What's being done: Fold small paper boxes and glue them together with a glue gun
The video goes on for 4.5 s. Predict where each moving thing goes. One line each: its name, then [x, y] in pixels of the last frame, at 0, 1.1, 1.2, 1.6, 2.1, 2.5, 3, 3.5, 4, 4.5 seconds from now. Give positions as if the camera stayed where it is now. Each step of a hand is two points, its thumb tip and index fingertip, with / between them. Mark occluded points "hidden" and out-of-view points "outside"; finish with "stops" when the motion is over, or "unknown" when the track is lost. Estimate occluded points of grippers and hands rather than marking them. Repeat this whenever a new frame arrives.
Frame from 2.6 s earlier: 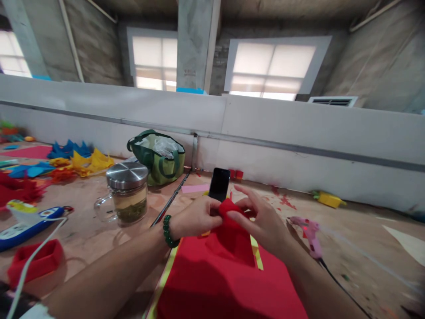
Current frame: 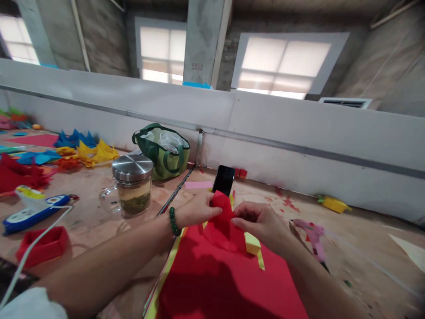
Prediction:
red folded paper box: [223, 220] [215, 262] [216, 262] [220, 253] [225, 263] [227, 269] [229, 271] [228, 275] stops
left hand: [223, 215]/[225, 218] [211, 246]/[208, 250] [212, 244]/[208, 248] [213, 240]/[217, 240] [215, 247]/[220, 250] [217, 252]/[220, 255] [215, 253]/[213, 260] [215, 256]/[211, 261] [215, 256]/[210, 259] [216, 256]/[214, 260]
right hand: [231, 220]/[234, 224] [226, 249]/[227, 254] [224, 248]/[227, 250] [219, 250]/[227, 241] [229, 261]/[237, 250] [231, 262]/[244, 266] [228, 272]/[236, 273] [230, 270]/[237, 260] [226, 284]/[232, 271] [227, 264]/[234, 257]

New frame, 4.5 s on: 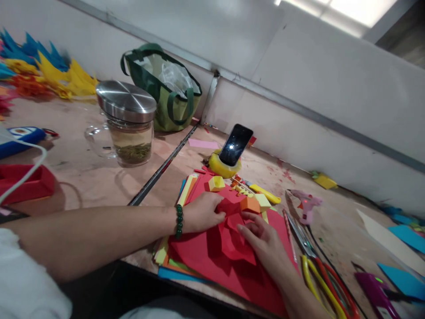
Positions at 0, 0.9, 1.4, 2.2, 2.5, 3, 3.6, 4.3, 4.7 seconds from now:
red folded paper box: [233, 231] [230, 234] [228, 235] [227, 219] [227, 221] [227, 212] [229, 223] [217, 231] [218, 230]
left hand: [223, 214]/[221, 216] [224, 218]/[223, 221] [226, 225]/[225, 226] [221, 208]/[218, 211] [225, 211]/[215, 210] [221, 206]/[213, 210] [220, 210]/[212, 214] [216, 211]/[219, 213] [213, 210]/[213, 217]
right hand: [236, 222]/[238, 215] [237, 223]/[234, 221] [230, 221]/[231, 228] [228, 209]/[229, 212] [226, 209]/[231, 215] [227, 205]/[227, 208] [246, 186]/[236, 191] [224, 211]/[222, 213] [224, 208]/[220, 210]

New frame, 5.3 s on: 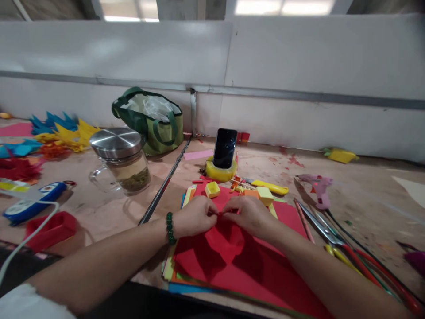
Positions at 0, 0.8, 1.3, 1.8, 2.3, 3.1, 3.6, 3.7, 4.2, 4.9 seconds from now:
left hand: [212, 217]/[214, 225] [212, 220]/[211, 226] [214, 219]/[210, 227] [213, 220]/[213, 227] [219, 219]/[217, 224] [216, 182]/[240, 194] [230, 197]/[244, 197] [225, 190]/[245, 198] [222, 190]/[245, 193] [221, 187]/[248, 195]
right hand: [224, 214]/[221, 216] [223, 214]/[222, 219] [225, 216]/[222, 220] [228, 216]/[224, 219] [226, 213]/[224, 215] [231, 202]/[221, 203] [231, 205]/[218, 202] [231, 203]/[218, 206] [233, 206]/[227, 210] [236, 211]/[222, 207]

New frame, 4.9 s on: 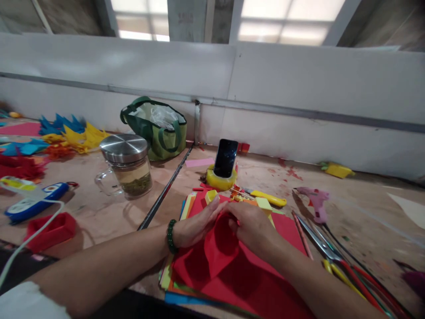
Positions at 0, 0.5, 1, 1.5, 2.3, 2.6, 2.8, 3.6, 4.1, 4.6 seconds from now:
red folded paper box: [221, 241] [231, 202] [218, 201] [228, 222] [227, 221] [229, 223] [230, 222] [227, 219] [227, 228] [227, 231]
left hand: [222, 196]/[247, 205] [226, 211]/[229, 195] [213, 205]/[219, 199] [214, 224]/[216, 230] [217, 219]/[213, 226] [221, 221]/[213, 231] [221, 220]/[211, 230] [214, 219]/[212, 227] [215, 224]/[219, 231] [214, 229]/[216, 228]
right hand: [235, 221]/[221, 216] [237, 202]/[233, 195] [215, 219]/[229, 223] [237, 222]/[231, 219] [234, 217]/[235, 219] [231, 216]/[232, 220] [233, 209]/[235, 222] [241, 218]/[234, 219] [237, 221]/[225, 218] [238, 223]/[228, 222]

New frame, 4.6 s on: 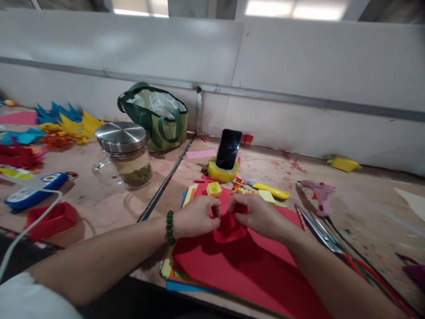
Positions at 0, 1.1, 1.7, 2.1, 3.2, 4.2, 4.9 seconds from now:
red folded paper box: [228, 223] [227, 223] [229, 220] [234, 221] [227, 226] [225, 215] [225, 206]
left hand: [216, 221]/[217, 220] [217, 226]/[220, 227] [221, 224]/[222, 223] [226, 212]/[223, 220] [217, 223]/[221, 226] [216, 215]/[219, 216] [217, 206]/[223, 202]
right hand: [241, 215]/[230, 215] [230, 218]/[225, 211] [233, 221]/[222, 209] [236, 215]/[227, 201] [230, 219]/[218, 205] [229, 211]/[219, 194] [233, 202]/[229, 201]

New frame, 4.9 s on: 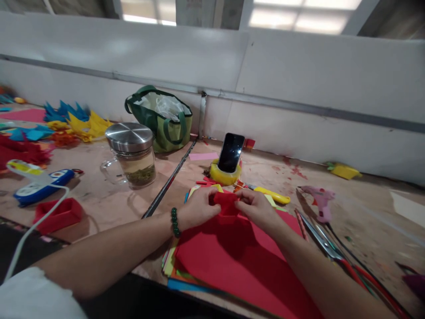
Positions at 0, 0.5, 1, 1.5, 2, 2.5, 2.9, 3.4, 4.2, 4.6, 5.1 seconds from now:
left hand: [219, 207]/[225, 204] [219, 213]/[221, 210] [218, 211]/[223, 209] [217, 203]/[224, 201] [217, 204]/[227, 199] [218, 210]/[225, 210] [218, 211]/[226, 212] [215, 213]/[219, 216] [217, 195]/[228, 190] [228, 200]/[231, 200] [228, 208]/[229, 205]
right hand: [235, 204]/[231, 203] [235, 211]/[232, 212] [234, 202]/[227, 203] [230, 212]/[224, 202] [231, 204]/[226, 195] [232, 208]/[234, 211] [232, 205]/[232, 205] [234, 214]/[225, 212] [238, 219]/[233, 218] [233, 228]/[231, 208] [234, 222]/[230, 194]

